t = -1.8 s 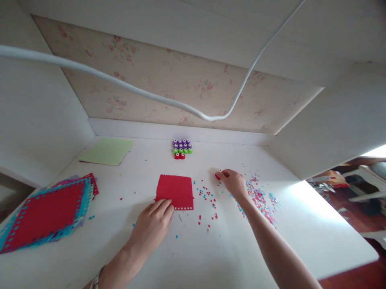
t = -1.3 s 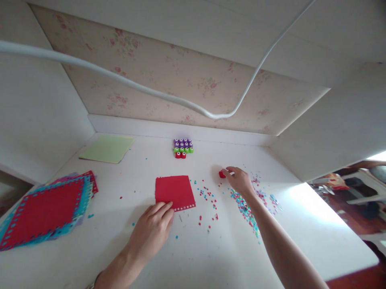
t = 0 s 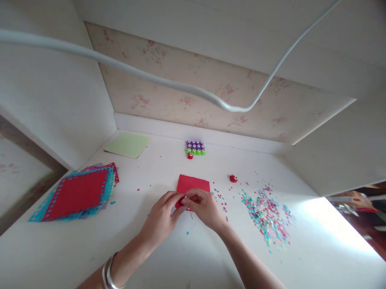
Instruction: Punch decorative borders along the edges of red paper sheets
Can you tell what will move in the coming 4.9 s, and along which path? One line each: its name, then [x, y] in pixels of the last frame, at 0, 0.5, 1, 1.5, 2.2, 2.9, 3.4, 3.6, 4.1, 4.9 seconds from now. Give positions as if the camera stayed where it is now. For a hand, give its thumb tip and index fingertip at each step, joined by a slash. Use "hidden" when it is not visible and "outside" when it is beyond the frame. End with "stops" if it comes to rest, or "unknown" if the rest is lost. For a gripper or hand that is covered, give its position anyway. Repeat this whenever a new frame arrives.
red paper sheet: [194, 187] [197, 194] [202, 193] [213, 184] [209, 197] [211, 196] [209, 198] [207, 200] [204, 201] [201, 209]
red craft punch: [180, 203] [183, 200] [174, 206] [180, 207] [183, 199] [187, 195] [187, 194] [187, 195] [185, 193] [185, 198]
left hand: [184, 206]/[187, 196] [185, 204]/[188, 194] [186, 207]/[186, 195] [188, 215]/[182, 207] [185, 206]/[184, 195] [182, 197]/[183, 190] [183, 197]/[185, 189] [183, 198]/[185, 189] [182, 194]/[182, 188] [185, 200]/[186, 196]
right hand: [184, 201]/[184, 200] [199, 186]/[201, 174] [209, 187]/[213, 192] [222, 187]/[218, 186] [218, 192]/[213, 191] [221, 191]/[215, 193] [219, 192]/[215, 195] [218, 194]/[214, 198] [214, 195]/[210, 198] [207, 206]/[206, 191]

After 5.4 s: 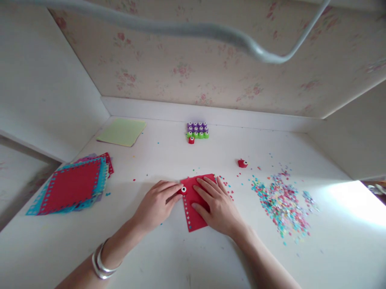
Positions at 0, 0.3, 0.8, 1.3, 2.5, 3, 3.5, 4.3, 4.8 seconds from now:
red craft punch: [182, 190] [183, 190] [184, 191] [184, 192] [175, 192] [202, 199] [255, 168] [251, 164] [251, 165]
left hand: [183, 197]/[187, 186] [182, 197]/[188, 187] [185, 185]/[188, 187] [187, 185]/[184, 191] [172, 197]/[178, 190] [191, 201]/[194, 188] [188, 206]/[194, 200] [187, 206]/[194, 202] [191, 214]/[199, 210]
right hand: [196, 205]/[193, 187] [195, 205]/[193, 187] [196, 205]/[193, 187] [196, 206]/[193, 187] [198, 204]/[196, 187] [207, 205]/[201, 193] [258, 171]/[257, 169] [255, 163]/[253, 162] [198, 147]/[196, 139]

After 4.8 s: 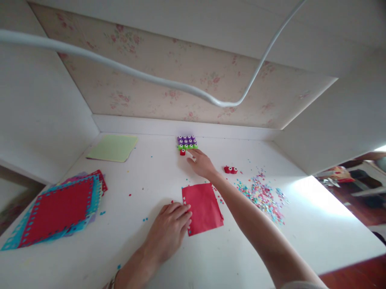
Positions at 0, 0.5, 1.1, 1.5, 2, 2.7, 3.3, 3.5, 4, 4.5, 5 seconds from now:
red paper sheet: [202, 208] [202, 208] [202, 208] [206, 210] [207, 221] [206, 222] stops
red craft punch: [182, 152] [181, 157] [177, 198] [178, 200] [177, 200] [179, 200] [182, 203] [182, 204] [182, 203] [182, 202] [182, 199]
left hand: [189, 220]/[195, 215] [185, 212]/[191, 208] [178, 204]/[181, 191] [179, 205]/[183, 197] [176, 203]/[180, 195] [179, 204]/[181, 195] [182, 209]/[185, 197] [180, 207]/[186, 199] [180, 207]/[185, 199] [184, 203]/[185, 197] [189, 197]/[185, 205]
right hand: [190, 158]/[188, 151] [184, 158]/[181, 154] [187, 199]/[181, 188] [207, 196]/[207, 188] [208, 198]/[204, 196] [205, 201]/[201, 199] [203, 204]/[198, 193] [199, 217]/[192, 200] stops

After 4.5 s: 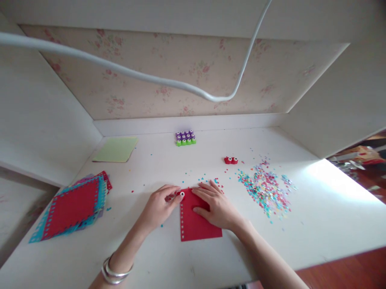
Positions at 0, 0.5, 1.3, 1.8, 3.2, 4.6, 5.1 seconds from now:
red paper sheet: [200, 214] [200, 214] [200, 214] [200, 214] [200, 214] [203, 211] [205, 207]
red craft punch: [181, 194] [181, 191] [180, 193] [177, 199] hidden [240, 161] [240, 161]
green craft punch: [194, 141] [194, 141] [194, 141] [194, 141] [194, 141] [175, 192] [177, 197]
left hand: [181, 195]/[183, 189] [186, 189]/[183, 197] [182, 189]/[183, 197] [176, 198]/[179, 189] [191, 222]/[201, 220] [194, 223]/[199, 222] [174, 199]/[178, 198]
right hand: [196, 209]/[190, 191] [197, 210]/[191, 192] [197, 209]/[191, 192] [197, 205]/[192, 189] [234, 150]/[231, 149] [180, 191]/[174, 184] [191, 188]/[187, 184]

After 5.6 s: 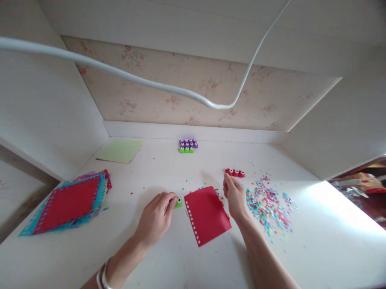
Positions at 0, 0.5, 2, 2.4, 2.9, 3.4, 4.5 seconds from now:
red paper sheet: [207, 214] [207, 214] [205, 228] [203, 231] stops
left hand: [175, 201]/[178, 199] [171, 200]/[175, 196] [176, 206]/[181, 199] [177, 207]/[181, 199] [182, 210]/[184, 201] stops
right hand: [226, 175]/[227, 189] [224, 178]/[222, 173] [198, 200]/[196, 205] [199, 201]/[199, 210] [195, 202]/[193, 201] [195, 213]/[191, 205] [195, 214]/[190, 205]

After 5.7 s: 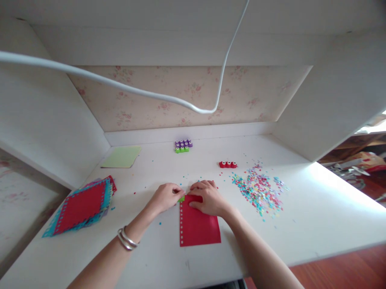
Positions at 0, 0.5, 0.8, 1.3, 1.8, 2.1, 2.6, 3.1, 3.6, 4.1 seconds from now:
red paper sheet: [200, 220] [200, 220] [200, 220] [203, 221] [199, 222] [199, 222] [199, 209] [194, 201] stops
green craft punch: [182, 198] [182, 199] [180, 198] [173, 193] [177, 198] [180, 194] [237, 156] [233, 160] [228, 160] [228, 160]
left hand: [186, 191]/[182, 199] [184, 194]/[180, 198] [184, 193]/[179, 201] [178, 194]/[179, 190] [175, 201]/[177, 187] [178, 200]/[179, 189] [183, 210]/[190, 208] [181, 209]/[187, 205] [179, 207]/[188, 208] [169, 192]/[174, 189]
right hand: [192, 205]/[187, 196] [191, 204]/[188, 197] [191, 204]/[188, 196] [191, 208]/[188, 195] [182, 198]/[175, 192] [185, 193]/[181, 191] [240, 155]/[241, 155] [237, 158]/[237, 158] [188, 153]/[186, 146] [187, 157]/[184, 155]

